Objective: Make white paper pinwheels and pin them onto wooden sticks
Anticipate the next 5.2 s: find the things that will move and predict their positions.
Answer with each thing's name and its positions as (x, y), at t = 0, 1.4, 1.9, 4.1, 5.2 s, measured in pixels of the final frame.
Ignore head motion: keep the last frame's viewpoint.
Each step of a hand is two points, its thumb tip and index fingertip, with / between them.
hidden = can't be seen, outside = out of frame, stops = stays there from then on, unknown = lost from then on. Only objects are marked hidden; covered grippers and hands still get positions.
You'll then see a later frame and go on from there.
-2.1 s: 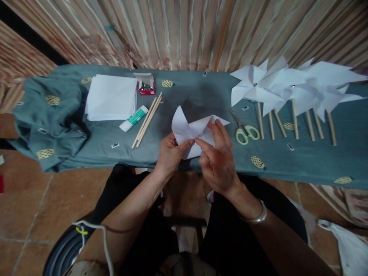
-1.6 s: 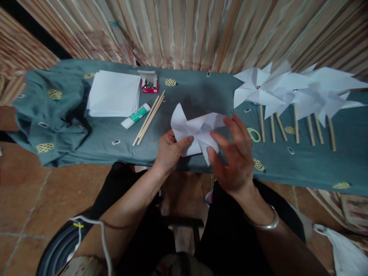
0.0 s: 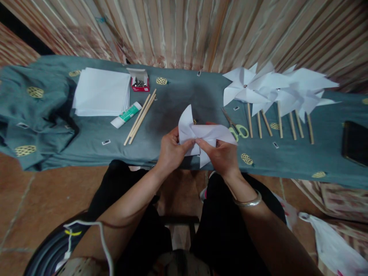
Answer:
white paper pinwheel: (197, 138) (198, 139) (197, 141) (126, 108) (131, 107)
small red box of pins: (140, 82) (140, 82) (140, 82) (118, 80) (128, 81)
left hand: (196, 141)/(193, 133) (199, 142)/(195, 136) (199, 144)/(194, 138) (125, 112)/(128, 109) (129, 111)/(131, 108)
right hand: (197, 139)/(202, 128) (198, 139)/(199, 136) (196, 141)/(197, 135) (135, 99)/(135, 90) (127, 85)/(130, 80)

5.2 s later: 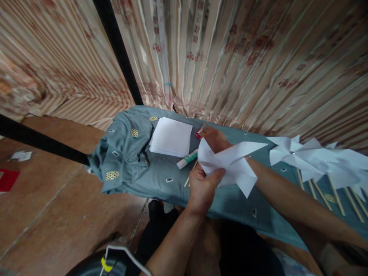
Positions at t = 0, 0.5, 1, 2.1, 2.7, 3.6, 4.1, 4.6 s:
white paper pinwheel: (225, 166) (227, 164) (227, 166) (226, 168) (216, 162) (246, 173) (249, 173) (245, 172)
small metal pin: hidden hidden hidden hidden hidden (280, 193) (264, 187) (271, 184)
left hand: (227, 170)/(221, 164) (229, 169)/(223, 163) (228, 169)/(223, 163) (229, 171)/(224, 166) (219, 167)/(212, 161) (250, 178)/(240, 171) (252, 179)/(244, 173) (247, 177)/(241, 172)

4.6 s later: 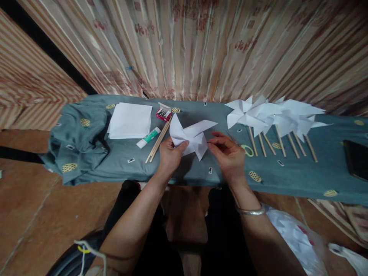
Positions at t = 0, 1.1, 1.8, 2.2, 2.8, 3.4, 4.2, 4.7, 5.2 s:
white paper pinwheel: (189, 138) (197, 144) (196, 145) stops
small metal pin: (207, 143) (200, 148) (199, 149) stops
left hand: (189, 142)/(187, 139) (199, 148)/(197, 146) (198, 149)/(196, 148) stops
right hand: (208, 145)/(209, 143) (201, 150)/(201, 150) (199, 152)/(200, 150) (198, 152)/(199, 151) (198, 152)/(199, 151) (197, 152)/(199, 151) (197, 151)/(200, 150) (197, 150)/(198, 150) (196, 150)/(197, 151)

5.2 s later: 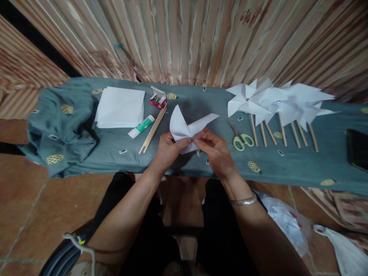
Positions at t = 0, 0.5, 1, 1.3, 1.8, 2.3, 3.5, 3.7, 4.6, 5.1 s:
white paper pinwheel: (190, 134) (190, 135) (190, 135) (190, 135) (189, 136) (190, 137) (190, 137) (190, 139) (190, 142) (189, 142)
right hand: (193, 140)/(194, 141) (193, 140)/(194, 141) (192, 140)/(194, 142) (192, 141)/(194, 143) (192, 142)/(193, 143) (192, 142)/(193, 142) (191, 141)/(201, 127) (192, 141)/(199, 127) (189, 143)/(196, 130) (190, 142)/(196, 131)

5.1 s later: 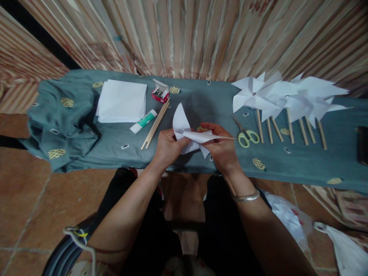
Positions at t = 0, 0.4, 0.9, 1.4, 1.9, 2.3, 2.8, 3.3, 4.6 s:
left hand: (199, 137)/(194, 134) (199, 136)/(194, 135) (196, 137)/(194, 135) (195, 136)/(195, 133) (197, 139)/(195, 136) (198, 140)/(196, 136) (202, 139)/(198, 136) (202, 138)/(198, 135) (192, 129)/(192, 131)
right hand: (194, 137)/(201, 126) (194, 138)/(201, 127) (195, 139)/(201, 129) (195, 137)/(201, 129) (196, 137)/(200, 131) (198, 137)/(200, 131) (199, 138)/(202, 131) (200, 140)/(203, 131) (201, 140)/(205, 135)

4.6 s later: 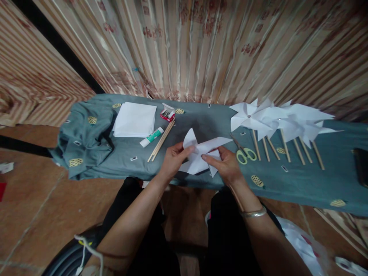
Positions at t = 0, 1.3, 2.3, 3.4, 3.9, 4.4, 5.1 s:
white paper pinwheel: (199, 153) (217, 163) (233, 169) (231, 172) (231, 171) (230, 172) (229, 167)
small metal pin: (199, 154) hidden (224, 163) hidden hidden hidden hidden
wooden stick: (164, 140) (192, 147) (217, 164) (217, 168) (216, 168) (217, 169) (212, 172)
left hand: (194, 146)/(194, 147) (188, 151)/(189, 149) (209, 172)/(207, 169) (209, 175)/(206, 173) (209, 176)/(205, 172) (210, 176)/(205, 172) (208, 178)/(207, 176)
right hand: (202, 156)/(205, 152) (223, 167)/(225, 161) (242, 172)/(241, 162) (240, 170)/(238, 164) (239, 170)/(237, 164) (237, 173)/(240, 161) (238, 166)/(240, 154)

